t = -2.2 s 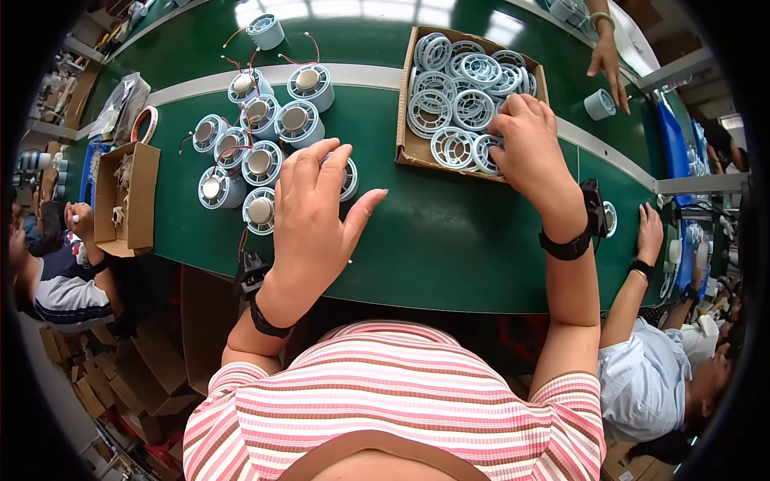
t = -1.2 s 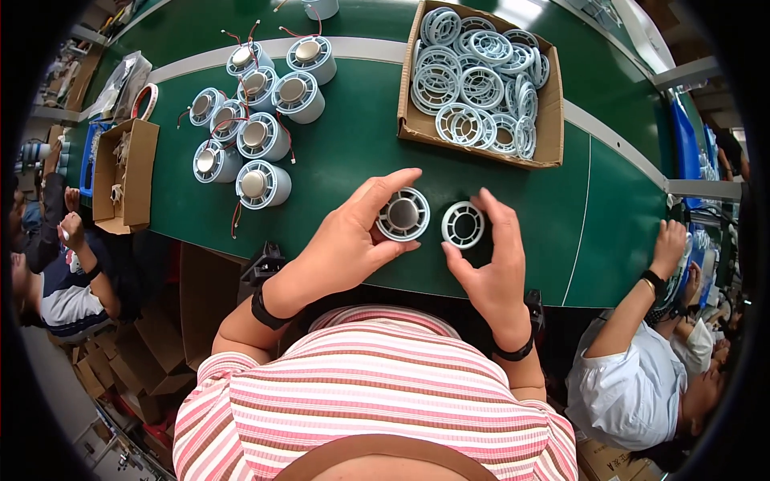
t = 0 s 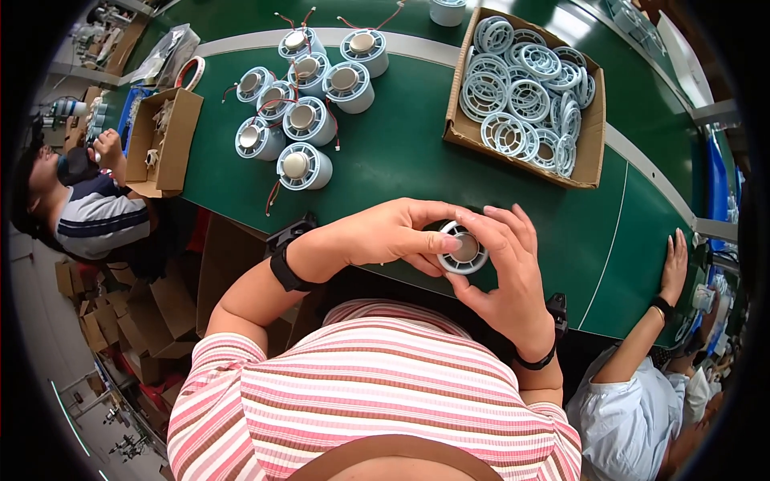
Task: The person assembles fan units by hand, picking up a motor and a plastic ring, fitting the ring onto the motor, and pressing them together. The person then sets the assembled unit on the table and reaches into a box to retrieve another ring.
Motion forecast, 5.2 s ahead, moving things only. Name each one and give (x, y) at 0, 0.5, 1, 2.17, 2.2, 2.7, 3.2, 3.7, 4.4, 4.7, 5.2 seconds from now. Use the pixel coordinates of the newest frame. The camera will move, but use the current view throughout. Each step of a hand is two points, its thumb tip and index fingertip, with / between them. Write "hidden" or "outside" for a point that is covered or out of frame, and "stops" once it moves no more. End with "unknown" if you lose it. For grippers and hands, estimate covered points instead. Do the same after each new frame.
light blue fan motor: (462, 248) (604, 223) (648, 237) (648, 237) (648, 237) hidden hidden hidden hidden hidden hidden
light blue plastic ring: (463, 247) (612, 224) hidden (653, 238) (653, 238) hidden hidden hidden hidden hidden hidden
light blue fan motor: (303, 166) (305, 167) (420, 200) (463, 233) (463, 233) (467, 236) (482, 243) (684, 295) stops
light blue plastic ring: hidden hidden (582, 159) (466, 232) (465, 231) (466, 235) (482, 243) (687, 297) stops
light blue fan motor: (363, 52) (363, 52) (363, 52) (363, 52) (363, 52) (363, 52) (363, 52) (409, 44) (433, 177) (443, 200) (432, 208)
light blue plastic ring: hidden hidden hidden hidden hidden hidden hidden hidden (556, 153) (491, 222) (484, 226)
left hand: (458, 238)/(471, 222) (319, 188)/(298, 142) (419, 229)/(427, 167) (462, 261)/(479, 209) (461, 261)/(479, 209) (454, 245)/(475, 211) (445, 225)/(459, 188) (402, 68)/(425, 49) (433, 197)/(447, 146) (437, 232)/(448, 173) (426, 239)/(446, 186)
right hand: (457, 269)/(460, 219) (586, 207)/(603, 178) (586, 170)/(590, 152) (458, 262)/(478, 205) (457, 261)/(478, 206) (460, 263)/(482, 219) (479, 262)/(487, 217) (579, 160)/(584, 128) (556, 180)/(558, 158) (484, 253)/(484, 234) (476, 251)/(503, 195)

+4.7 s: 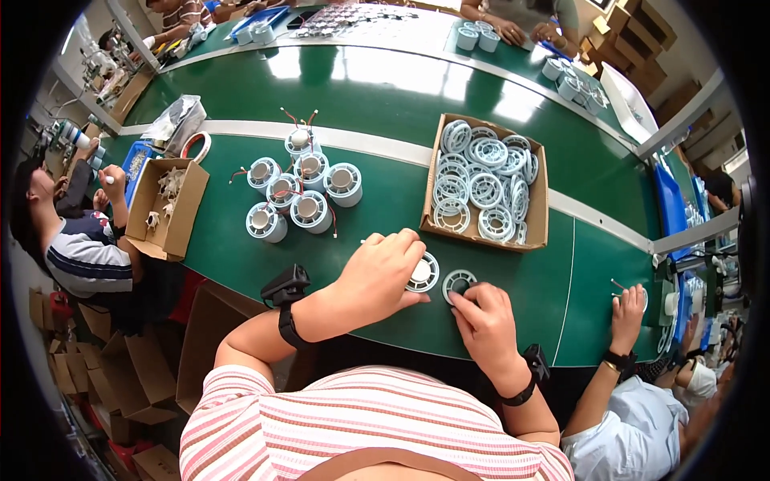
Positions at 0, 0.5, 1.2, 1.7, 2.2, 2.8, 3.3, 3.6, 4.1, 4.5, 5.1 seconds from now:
light blue fan motor: (419, 272) (409, 280) (415, 282) (433, 291) (438, 292) (439, 290) (551, 292) (587, 284) (587, 284) hidden hidden
light blue plastic ring: (460, 287) (455, 291) (460, 303) (447, 287) (440, 290) (439, 290) (557, 291) (590, 284) hidden hidden hidden
light blue fan motor: (310, 212) (310, 212) (310, 212) (310, 212) (310, 212) (310, 212) (315, 206) (315, 216) (392, 281) (404, 279) (438, 295)
light blue plastic ring: hidden hidden hidden hidden hidden hidden hidden (485, 201) (482, 224) (460, 292) (443, 295)
left hand: (415, 301)/(420, 251) (406, 307)/(420, 263) (411, 308)/(424, 263) (430, 315)/(441, 267) (435, 316)/(446, 271) (432, 293)/(441, 272) (318, 229)/(325, 196) (298, 234)/(320, 197) (387, 308)/(399, 262) (407, 312)/(408, 260) (435, 318)/(447, 276)
right hand: (457, 315)/(455, 297) (449, 314)/(467, 264) (457, 324)/(471, 273) (439, 310)/(456, 264) (423, 313)/(448, 269) (421, 312)/(445, 269) (536, 282)/(545, 265) (473, 203)/(475, 196) (489, 233)/(489, 221) (458, 316)/(459, 286) (436, 315)/(454, 260)

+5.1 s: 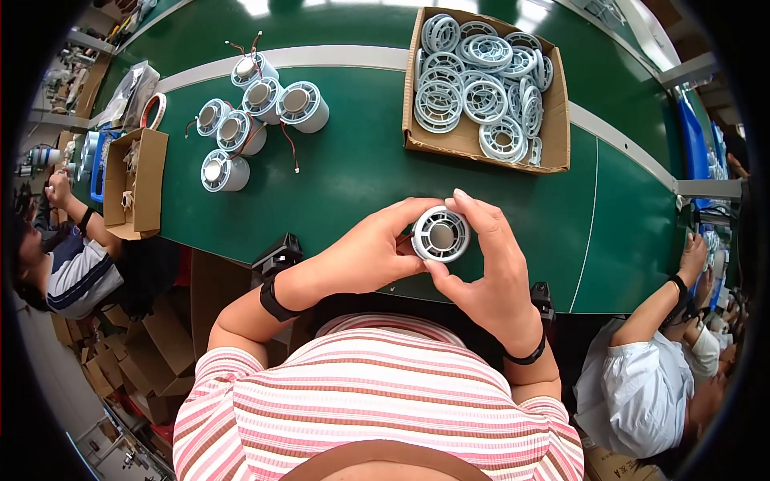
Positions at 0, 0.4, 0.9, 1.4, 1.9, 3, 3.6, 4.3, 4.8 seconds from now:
light blue fan motor: (437, 234) (441, 237) (440, 237) (581, 201) (618, 199) hidden hidden hidden hidden
light blue plastic ring: (443, 233) (443, 237) (440, 237) (533, 219) (626, 199) hidden hidden hidden hidden
light blue fan motor: (302, 106) (302, 106) (302, 106) (305, 109) (331, 168) (422, 242) (424, 252) (571, 218) (622, 216)
light blue plastic ring: (484, 100) (484, 100) (484, 100) (484, 100) (500, 101) (420, 240) (424, 250) (582, 219) (629, 218)
light blue fan motor: (224, 171) (224, 171) (224, 171) (224, 171) (224, 171) (224, 171) (224, 171) (223, 169) (335, 193)
left hand: (435, 261)/(448, 208) (432, 261)/(448, 206) (434, 236)/(448, 209) (315, 123)/(318, 90) (334, 193)/(355, 139) (420, 268)/(439, 214) (415, 256)/(436, 224) (237, 151)/(210, 129) (349, 221)/(350, 180)
right hand: (436, 259)/(452, 194) (436, 261)/(450, 209) (433, 263)/(441, 214) (554, 191)/(563, 162) (505, 138)/(509, 118) (428, 268)/(432, 197) (434, 280)/(419, 221) (560, 227)/(574, 193) (513, 125)/(516, 120)

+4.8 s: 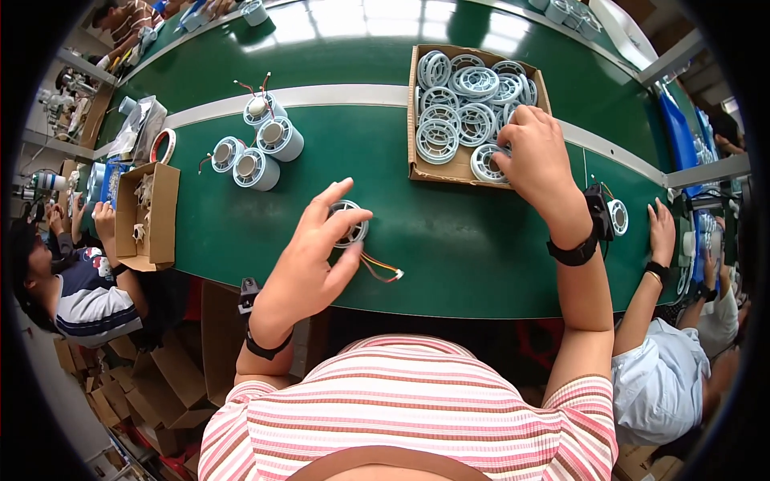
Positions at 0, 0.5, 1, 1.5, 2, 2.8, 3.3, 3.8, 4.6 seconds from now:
light blue fan motor: (346, 224) (356, 231) (383, 230) (377, 225) (426, 220) (435, 214) (438, 210) (440, 202) (434, 207)
light blue plastic ring: (491, 162) (495, 158) (491, 164) (487, 159) (485, 161) (485, 153) (509, 134) (518, 261) (493, 247)
left hand: (362, 249)/(360, 211) (372, 249)/(358, 191) (389, 248)/(390, 191) (391, 250)/(390, 192) (422, 247)/(446, 202) (437, 244)/(459, 198) (439, 240)/(463, 196) (441, 232)/(459, 190) (435, 233)/(457, 192)
right hand: (504, 147)/(507, 142) (500, 142)/(503, 135) (496, 148)/(492, 144) (492, 143)/(490, 137) (492, 149)/(489, 146) (487, 146)/(484, 139) (504, 130)/(500, 121) (528, 244)/(526, 231) (489, 236)/(498, 214)

